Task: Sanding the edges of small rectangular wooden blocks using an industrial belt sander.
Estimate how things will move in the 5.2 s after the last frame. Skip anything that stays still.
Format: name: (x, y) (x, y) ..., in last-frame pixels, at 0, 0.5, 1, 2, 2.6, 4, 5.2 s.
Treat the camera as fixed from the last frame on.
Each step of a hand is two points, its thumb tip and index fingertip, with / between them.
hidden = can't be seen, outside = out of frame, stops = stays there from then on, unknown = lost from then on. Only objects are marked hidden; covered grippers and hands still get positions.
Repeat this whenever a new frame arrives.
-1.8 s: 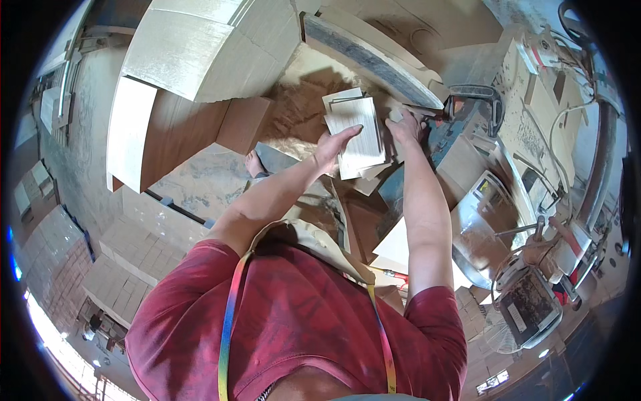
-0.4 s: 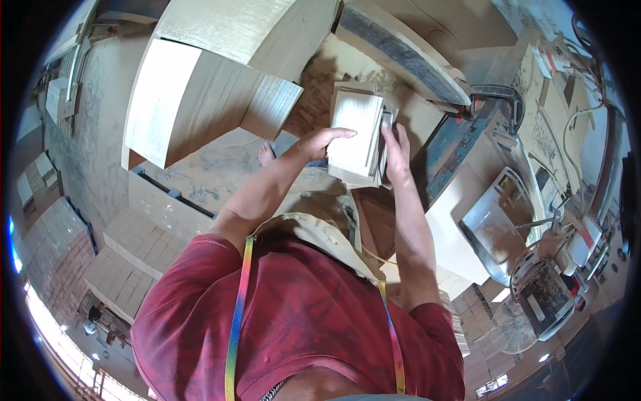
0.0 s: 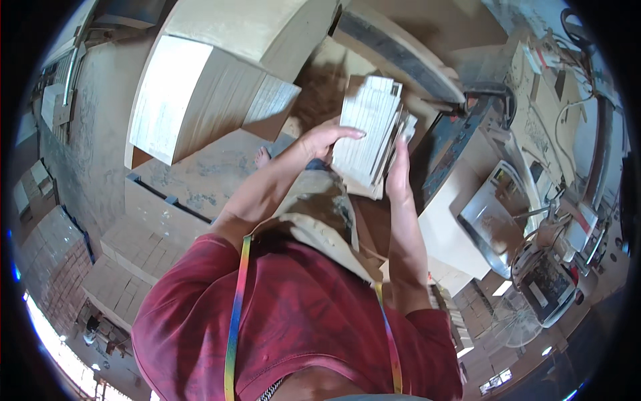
thick stack of pale wooden boards: (370, 133) (371, 123) (344, 102) (372, 110) (366, 111) (369, 117) (398, 138)
left hand: (356, 139)/(366, 128) (359, 126)/(366, 106) (315, 117)/(333, 93) (336, 87)/(360, 98) (333, 79)/(358, 94) (365, 112)/(378, 80) (361, 140)/(410, 92)
right hand: (397, 137)/(386, 123) (391, 134)/(394, 123) (355, 124)/(374, 105) (436, 104)/(421, 99) (473, 140)/(459, 136) (379, 138)/(384, 119) (381, 161)/(433, 136)

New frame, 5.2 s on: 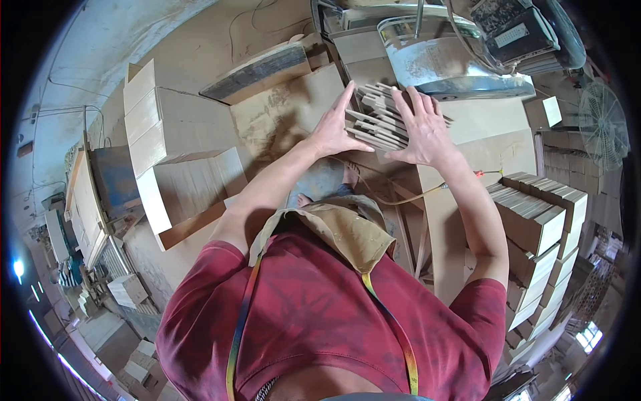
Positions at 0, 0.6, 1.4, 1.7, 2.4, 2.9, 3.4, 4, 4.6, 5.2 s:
thick stack of pale wooden boards: (383, 118) (387, 119) (380, 131) (386, 135) (391, 140) (386, 121) (389, 122) (383, 126) (385, 132) (416, 126)
left hand: (367, 149)/(351, 84) (373, 157)/(366, 88) (359, 165)/(350, 91) (371, 175)/(351, 99) (354, 134)/(356, 100) (301, 125)/(314, 104) (317, 124)/(328, 105) (355, 111)/(358, 95) (389, 111)/(390, 97) (428, 101)/(419, 90)
right hand: (394, 146)/(394, 89) (387, 157)/(394, 102) (430, 148)/(417, 120) (444, 155)/(427, 120) (431, 161)/(427, 137) (382, 151)/(383, 120) (394, 146)/(392, 120) (414, 140)/(432, 114) (412, 154)/(411, 97) (442, 146)/(442, 93)

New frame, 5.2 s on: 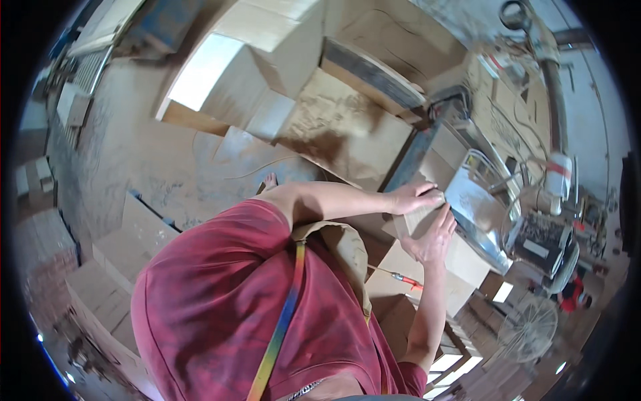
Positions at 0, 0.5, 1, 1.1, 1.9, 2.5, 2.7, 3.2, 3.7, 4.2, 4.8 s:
thick stack of pale wooden boards: (423, 214) (392, 185) (247, 130) (243, 127) (273, 115) (249, 189) (257, 152) (257, 152) hidden hidden hidden
left hand: (430, 198)/(431, 185) (341, 179)/(340, 169) (305, 143)/(309, 142) (304, 141)/(307, 140) (282, 147)/(286, 143) (315, 121)/(318, 132) (342, 110)/(331, 125) (276, 169)/(282, 184) (322, 214)/(332, 213) (324, 224)/(329, 217) (311, 263)/(315, 256)
right hand: (406, 232)/(443, 204) (411, 191)/(421, 173) (333, 129)/(326, 125) (333, 131)/(327, 128) (298, 131)/(300, 135) (330, 101)/(321, 107) (364, 73)/(351, 83) (325, 86)/(334, 94) (230, 116)/(237, 111) (211, 209)/(215, 203) (209, 192)/(210, 185)

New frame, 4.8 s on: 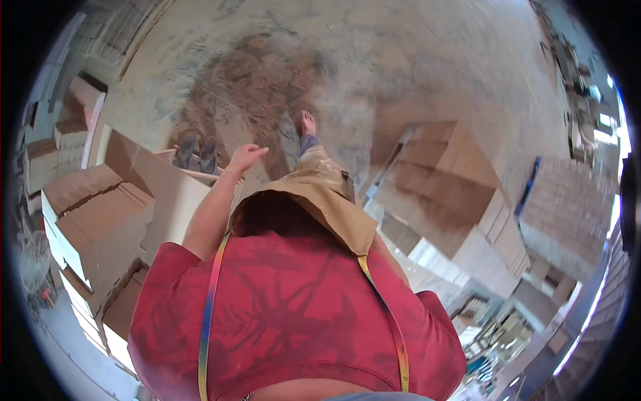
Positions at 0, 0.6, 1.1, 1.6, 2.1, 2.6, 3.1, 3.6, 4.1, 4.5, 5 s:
short stack of pale wooden boards: (109, 322) (109, 322) (109, 322) (109, 322) (109, 322) (109, 322) (109, 322) (134, 355) (148, 341) (152, 329) (176, 328)
left hand: (264, 149)/(259, 157) (259, 140)/(259, 153) (227, 112)/(228, 122) (231, 162)/(241, 163) (197, 163)/(206, 164) (207, 180)/(220, 177) (169, 263)/(176, 251) (188, 307)/(195, 293) (199, 288)/(203, 281) (210, 316)/(222, 298) (226, 325)/(230, 313)
right hand: (367, 219)/(364, 224) (368, 50)/(369, 53) (307, 46)/(313, 49) (204, 43)/(210, 44) (184, 75)/(189, 70) (159, 173)/(163, 168) (150, 256)/(152, 249) (187, 315)/(192, 307) (190, 290)/(196, 282) (204, 318)/(206, 305) (223, 326)/(227, 315)

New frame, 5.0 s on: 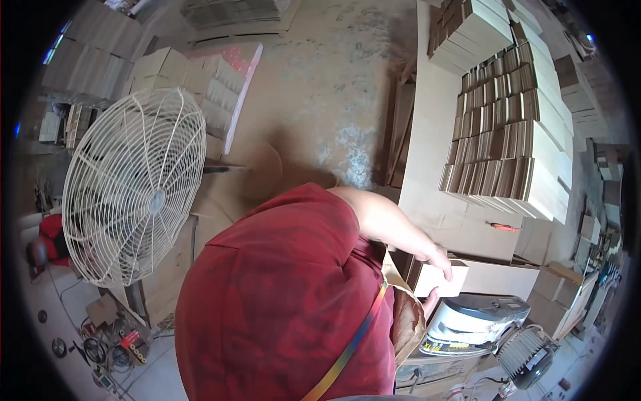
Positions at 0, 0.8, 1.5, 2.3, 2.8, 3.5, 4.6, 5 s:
short stack of pale wooden boards: (438, 279) (457, 260) (460, 278) (453, 267) (446, 268) (460, 281) (447, 265) (455, 275)
small pale wooden board: hidden hidden hidden (441, 274) (393, 298) (418, 312) hidden hidden
small pale wooden board: hidden hidden hidden hidden hidden hidden (424, 270) (396, 300)
left hand: (445, 282)/(436, 273) (439, 233)/(448, 219) (432, 255)/(442, 246) (447, 250)/(447, 252) (432, 229)/(439, 230) (433, 241)/(437, 241) (434, 246)/(436, 241) (432, 233)/(434, 235)
right hand: (436, 290)/(429, 281) (428, 256)/(424, 249) (418, 260)/(423, 275) (415, 262)/(425, 275) (379, 282)/(383, 292) (401, 246)/(415, 267) (397, 250)/(409, 272) (383, 281)/(388, 297)

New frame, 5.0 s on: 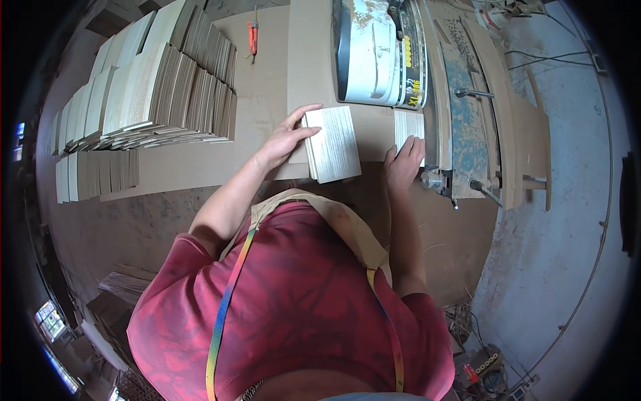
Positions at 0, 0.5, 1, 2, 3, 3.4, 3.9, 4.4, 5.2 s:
short stack of pale wooden boards: (332, 144) (347, 133) (335, 139) (331, 140) (329, 140) (331, 142) (336, 137) stops
small pale wooden board: (410, 134) (419, 116) hidden hidden hidden hidden hidden hidden hidden
small pale wooden board: hidden hidden hidden (345, 131) (407, 120) hidden hidden hidden hidden
small pale wooden board: hidden hidden hidden hidden hidden (403, 141) (410, 118) hidden hidden
left hand: (318, 122)/(322, 115) (339, 117)/(335, 108) (323, 121)/(325, 109) (306, 97)/(328, 107) (325, 120)/(318, 110) (323, 129)/(322, 109) (328, 125)/(324, 107) (323, 124)/(325, 109) (325, 124)/(323, 113)
right hand: (393, 147)/(410, 137) (351, 146)/(373, 124) (395, 145)/(413, 135) (334, 159)/(349, 132) (373, 124)/(390, 110) (386, 159)/(407, 145) (362, 129)/(378, 114) (395, 148)/(412, 138) (391, 156)/(411, 144)

